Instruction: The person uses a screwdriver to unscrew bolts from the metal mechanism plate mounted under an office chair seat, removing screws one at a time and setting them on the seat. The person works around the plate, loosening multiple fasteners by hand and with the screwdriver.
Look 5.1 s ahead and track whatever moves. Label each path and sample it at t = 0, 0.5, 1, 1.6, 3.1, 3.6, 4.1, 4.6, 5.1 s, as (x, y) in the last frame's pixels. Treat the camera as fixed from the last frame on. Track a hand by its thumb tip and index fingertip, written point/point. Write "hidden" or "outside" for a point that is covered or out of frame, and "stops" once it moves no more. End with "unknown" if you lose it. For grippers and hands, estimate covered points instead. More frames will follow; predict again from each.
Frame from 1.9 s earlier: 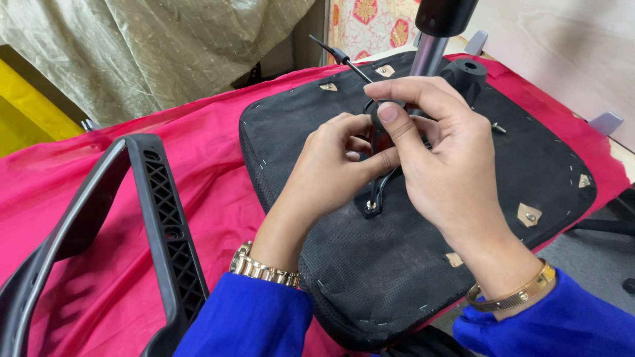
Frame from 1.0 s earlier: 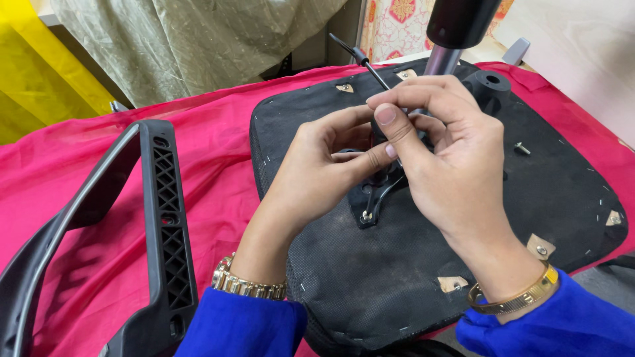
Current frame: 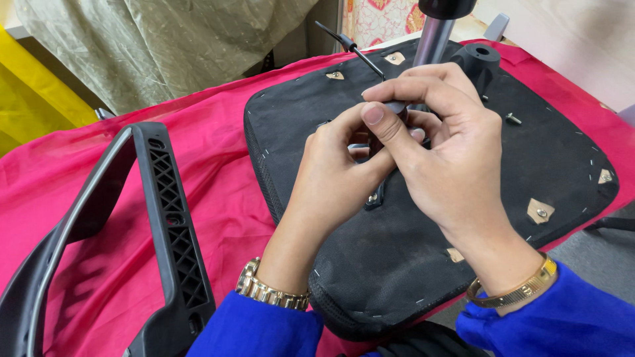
red and black screwdriver: (378, 142) (389, 148) (397, 165) (410, 156) (423, 122) (413, 123) (417, 123) (415, 128) (409, 127)
silver bolt: (372, 198) (380, 201) hidden hidden (450, 187) (422, 193) (425, 191) (433, 197) (441, 207)
left hand: (405, 138)/(393, 114) (412, 150)/(400, 116) (427, 164)/(422, 139) (433, 155)/(422, 116) (441, 128)/(404, 90) (436, 129)/(413, 96) (439, 127)/(420, 104) (441, 119)/(423, 99) (442, 119)/(418, 104)
right hand: (370, 106)/(371, 94) (383, 108)/(383, 98) (410, 142)/(407, 123) (420, 124)/(422, 105) (440, 71)/(420, 81) (432, 79)/(410, 77) (439, 78)/(413, 74) (428, 102)/(422, 76) (453, 39)/outside

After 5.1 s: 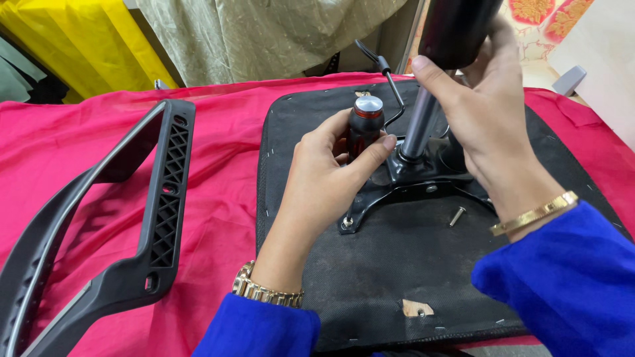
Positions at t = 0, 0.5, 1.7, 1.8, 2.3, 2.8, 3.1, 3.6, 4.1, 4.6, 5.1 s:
red and black screwdriver: (362, 142) (359, 141) (356, 152) (355, 149) (345, 167) (372, 165) (367, 161) (362, 161) (364, 166) (368, 160) (364, 160)
silver bolt: (347, 222) (347, 222) (326, 220) (319, 216) (319, 221) (354, 225) (358, 216) (345, 206) stops
left hand: (391, 141)/(380, 123) (389, 143)/(379, 129) (364, 167)/(379, 142) (360, 167)/(377, 140) (300, 96)/(362, 112) (361, 119)/(391, 125) (368, 131)/(383, 109) (364, 137)/(381, 103) (373, 154)/(383, 105) (378, 167)/(384, 105) (380, 171)/(381, 121)
right hand: (424, 66)/(467, 25) (435, 51)/(460, 32) (360, 123)/(367, 100) (364, 120)/(363, 101) (350, 122)/(346, 113) (382, 114)/(367, 104) (381, 111)/(366, 100) (376, 106)/(363, 106) (378, 114)/(366, 103) (373, 116)/(366, 107) (360, 119)/(356, 110)

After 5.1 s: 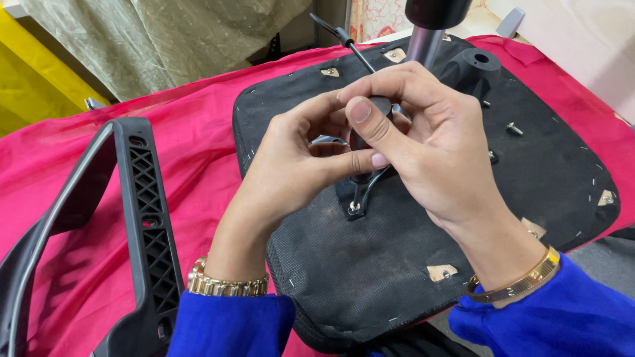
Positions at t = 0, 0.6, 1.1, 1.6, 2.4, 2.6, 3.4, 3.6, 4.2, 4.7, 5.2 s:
red and black screwdriver: (363, 149) (361, 137) (362, 135) (353, 141) (360, 147) (358, 160) (386, 157) (377, 156) (375, 150) (411, 145) (440, 124)
silver bolt: (354, 206) (356, 208) (358, 204) (351, 208) (360, 210) (362, 208) (371, 205) (367, 207) (354, 208) (346, 208) (347, 206)
left hand: (381, 157)/(369, 102) (388, 147)/(376, 108) (387, 143)/(381, 112) (378, 144)/(377, 112) (372, 144)/(375, 113) (370, 146)/(371, 109) (382, 150)/(385, 115) (385, 154)/(385, 122) (398, 151)/(393, 122) (358, 224)/(333, 174) (353, 205)/(342, 204)
right hand: (356, 105)/(347, 95) (372, 88)/(353, 79) (373, 95)/(358, 84) (361, 109)/(349, 94) (353, 109)/(347, 90) (342, 123)/(341, 101) (371, 122)/(383, 98) (370, 121)/(370, 99) (380, 116)/(372, 95) (430, 120)/(439, 93) (473, 126)/(487, 95)

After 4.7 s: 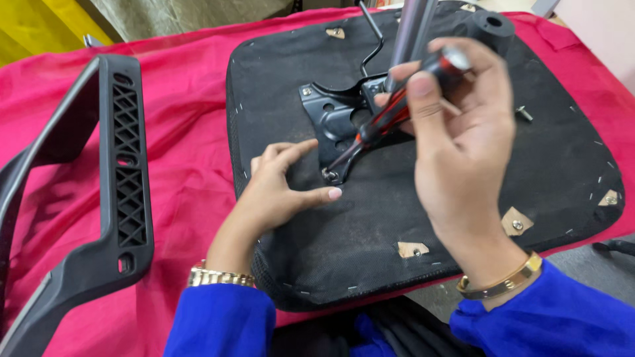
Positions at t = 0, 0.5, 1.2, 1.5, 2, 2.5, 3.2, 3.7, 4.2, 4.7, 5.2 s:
red and black screwdriver: (397, 109) (434, 91) (314, 30) (312, 31) (311, 25) (314, 23) (304, 21) (304, 27) (304, 18) (270, 44) (254, 32)
silver bolt: (328, 176) (331, 174) (316, 156) stops
silver bolt: (307, 91) (307, 91) (307, 91) (307, 91) (307, 91) (307, 91) (299, 97) (297, 94) (300, 94) (280, 107) (251, 99)
left hand: (338, 192)/(319, 138) (336, 173)/(325, 170) (289, 99)/(313, 49) (286, 98)/(311, 49) (290, 89)/(313, 51) (289, 89)/(313, 54) (315, 42)/(303, 26) (319, 46)/(303, 35) (274, 69)/(274, 53) (280, 71)/(261, 14) (271, 21)/outside
right hand: (420, 81)/(437, 52) (468, 95)/(491, 61) outside outside outside outside outside outside outside outside outside

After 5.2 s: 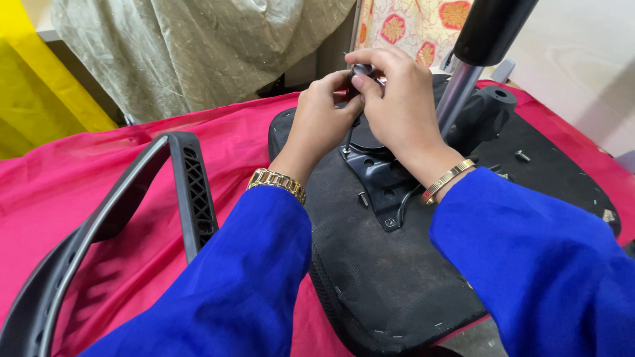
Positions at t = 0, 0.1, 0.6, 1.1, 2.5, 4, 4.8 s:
silver bolt: (345, 152) (342, 151) (331, 150) (334, 152) (343, 149) (348, 150) (349, 149)
left hand: (365, 94)/(359, 74) (364, 93)/(360, 76) (368, 84)/(367, 73) (371, 87)/(362, 77) (373, 82)/(367, 61) (372, 89)/(364, 72) (371, 90)/(365, 67)

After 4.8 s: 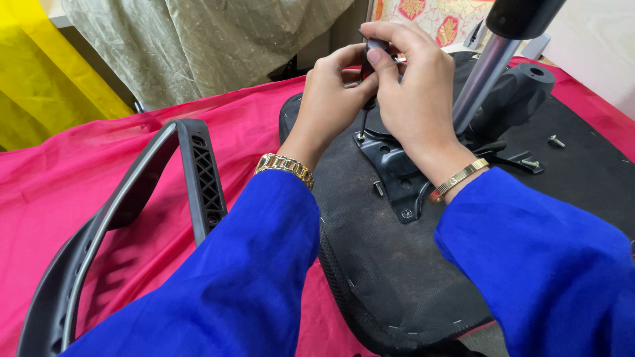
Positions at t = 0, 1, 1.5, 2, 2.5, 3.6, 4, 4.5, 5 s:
red and black screwdriver: (368, 79) (366, 85) (364, 83) (363, 85) (364, 80) (360, 82) (363, 85) (375, 96) (393, 99)
silver bolt: (360, 137) (352, 139) (354, 139) (356, 136) (358, 132) (356, 135) (353, 135) (381, 143) (404, 148)
left hand: (382, 72)/(374, 47) (376, 76)/(372, 51) (376, 76)/(366, 53) (373, 73)/(370, 48) (376, 75)/(372, 53) (377, 73)/(372, 44) (375, 73)/(370, 52) (377, 78)/(369, 55) (388, 85)/(374, 62)
right hand: (369, 50)/(367, 30) (368, 51)/(369, 32) (365, 52)/(364, 30) (352, 56)/(358, 30) (350, 54)/(359, 32) (357, 53)/(358, 33) (360, 54)/(360, 38) (371, 66)/(369, 50) (397, 65)/(391, 49)

